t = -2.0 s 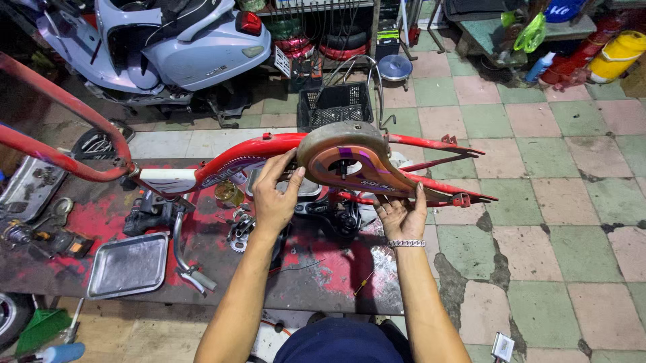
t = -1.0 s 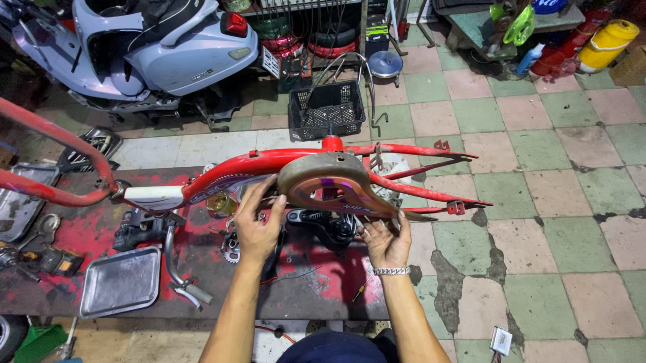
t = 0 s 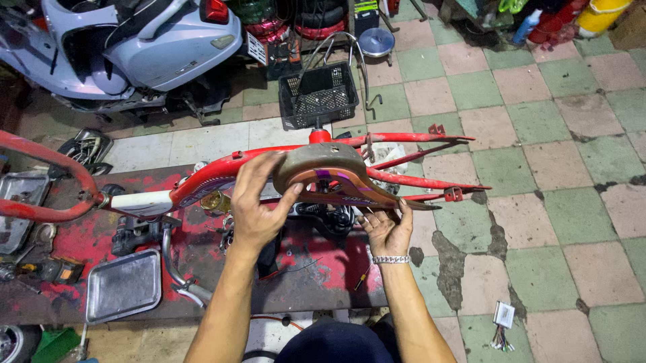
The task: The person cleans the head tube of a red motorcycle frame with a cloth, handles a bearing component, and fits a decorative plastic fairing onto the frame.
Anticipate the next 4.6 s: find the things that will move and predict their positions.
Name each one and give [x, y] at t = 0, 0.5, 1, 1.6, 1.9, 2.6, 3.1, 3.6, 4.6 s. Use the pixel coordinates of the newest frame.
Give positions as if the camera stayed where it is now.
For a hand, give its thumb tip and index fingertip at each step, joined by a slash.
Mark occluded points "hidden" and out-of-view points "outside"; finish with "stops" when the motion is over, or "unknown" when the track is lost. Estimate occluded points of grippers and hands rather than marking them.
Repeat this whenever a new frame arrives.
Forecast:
orange and purple plastic chain guard fairing: [337, 179] [343, 184] [357, 240] [347, 209] [344, 188] [336, 175] [346, 179] [347, 174] [343, 169]
left hand: [295, 183]/[277, 156] [299, 181]/[291, 161] [348, 120]/[349, 152] [274, 169]/[285, 153] [303, 188]/[291, 162] [304, 170]/[293, 143] [322, 170]/[311, 145] [321, 169]/[308, 143] [317, 167]/[304, 140]
right hand: [404, 201]/[380, 195] [418, 202]/[397, 195] [412, 220]/[391, 213] [419, 209]/[399, 206] [416, 204]/[396, 196] [413, 196]/[395, 191] [410, 202]/[393, 198] [408, 192]/[387, 187] [405, 188]/[385, 185]

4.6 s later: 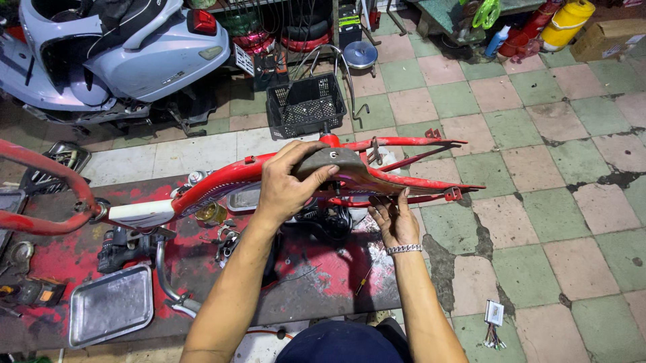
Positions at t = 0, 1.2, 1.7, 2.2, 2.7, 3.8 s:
orange and purple plastic chain guard fairing: [352, 173] [357, 163] [364, 160] [366, 161] [367, 163] [368, 168]
left hand: [336, 171]/[323, 146] [340, 156]/[329, 133] [343, 154]/[332, 130] [342, 157]/[332, 133] [342, 159]/[331, 137] [347, 166]/[338, 140]
right hand: [409, 191]/[387, 189] [413, 194]/[392, 194] [415, 188]/[399, 182] [422, 191]/[404, 184] [418, 184]/[405, 182] [418, 187]/[405, 184]

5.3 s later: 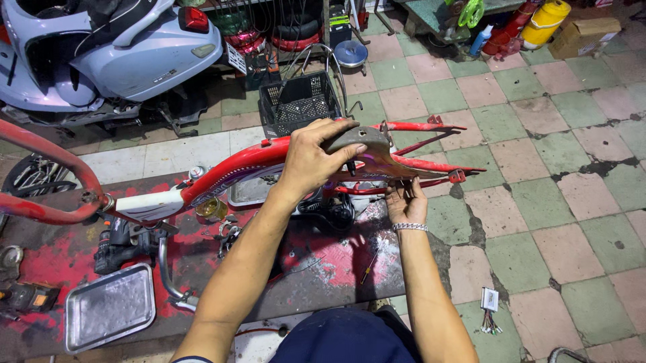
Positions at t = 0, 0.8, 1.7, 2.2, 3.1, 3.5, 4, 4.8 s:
orange and purple plastic chain guard fairing: [376, 157] [376, 157] [366, 177] [333, 262] [323, 259] stops
left hand: [363, 150]/[353, 124] [364, 149]/[355, 124] [354, 176]/[340, 135] [303, 234]/[297, 228] [337, 178]/[325, 182] [343, 175]/[322, 178] [345, 184]/[315, 186] [333, 181]/[323, 183]
right hand: [418, 177]/[407, 174] [426, 177]/[412, 178] [434, 193]/[411, 189] [374, 247]/[371, 259] [355, 158]/[348, 145] [344, 163]/[341, 154] stops

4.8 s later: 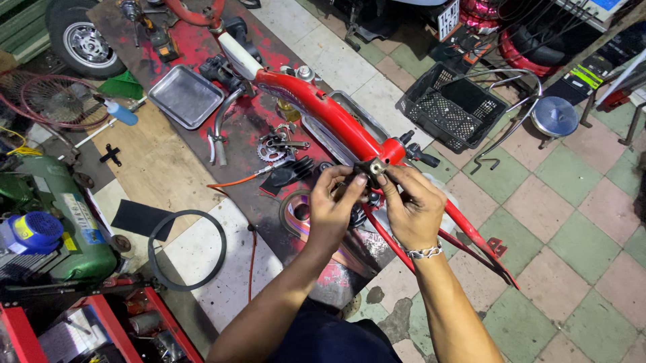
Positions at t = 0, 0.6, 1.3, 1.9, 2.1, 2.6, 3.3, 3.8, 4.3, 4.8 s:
small black bearing ring: [351, 182] [351, 183] [354, 180] [355, 179] [359, 181] [361, 185] [363, 177] stops
left hand: [362, 180]/[356, 173] [360, 187]/[345, 168] [367, 182]/[356, 167] [364, 169]/[355, 170] [375, 186]/[356, 163] [373, 197]/[354, 173] [370, 177]/[352, 165] [367, 171]/[359, 175] [368, 175]/[367, 183] [379, 179]/[366, 172]
right hand: [380, 178]/[386, 169] [383, 175]/[388, 167] [382, 177]/[388, 167] [383, 177]/[390, 167] [385, 176]/[390, 168] [388, 181]/[394, 172] [391, 174]/[395, 165] stops

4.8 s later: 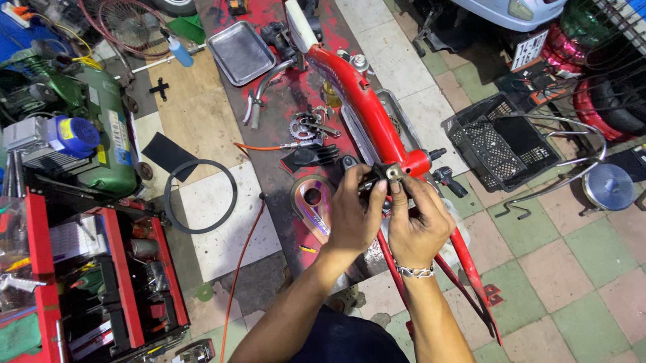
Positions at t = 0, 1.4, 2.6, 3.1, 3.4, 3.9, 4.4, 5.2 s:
small black bearing ring: [369, 180] [378, 181] [373, 179] [372, 180] [373, 178] [334, 247] [313, 286] outside
left hand: [381, 184]/[371, 172] [385, 198]/[379, 171] [382, 179]/[371, 165] [379, 173]/[371, 170] [381, 170]/[373, 167] [292, 216]/[325, 212] [280, 328]/[292, 320] outside
right hand: [396, 181]/[404, 175] [399, 182]/[406, 174] [397, 182]/[405, 175] [398, 184]/[406, 177] [400, 180]/[407, 174] [315, 282]/[321, 256] [302, 290]/[304, 281] outside

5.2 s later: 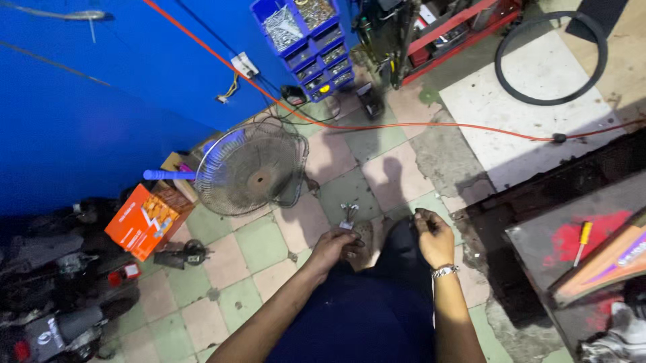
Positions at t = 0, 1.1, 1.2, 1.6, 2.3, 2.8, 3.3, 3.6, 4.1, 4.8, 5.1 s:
orange and purple plastic chain guard fairing: [610, 262] [610, 262] [610, 262] outside outside hidden hidden outside outside outside outside
small black bearing ring: [429, 222] [411, 218] [443, 231] hidden hidden hidden hidden hidden hidden hidden hidden
left hand: [353, 234]/[360, 236] [318, 214]/[326, 216] [345, 205]/[351, 208] [438, 196]/[438, 201] outside outside outside outside outside outside outside
right hand: [418, 216]/[417, 212] [401, 214]/[400, 210] [434, 224]/[433, 221] [528, 275]/[538, 281] [578, 297]/[574, 306] outside outside outside outside outside outside

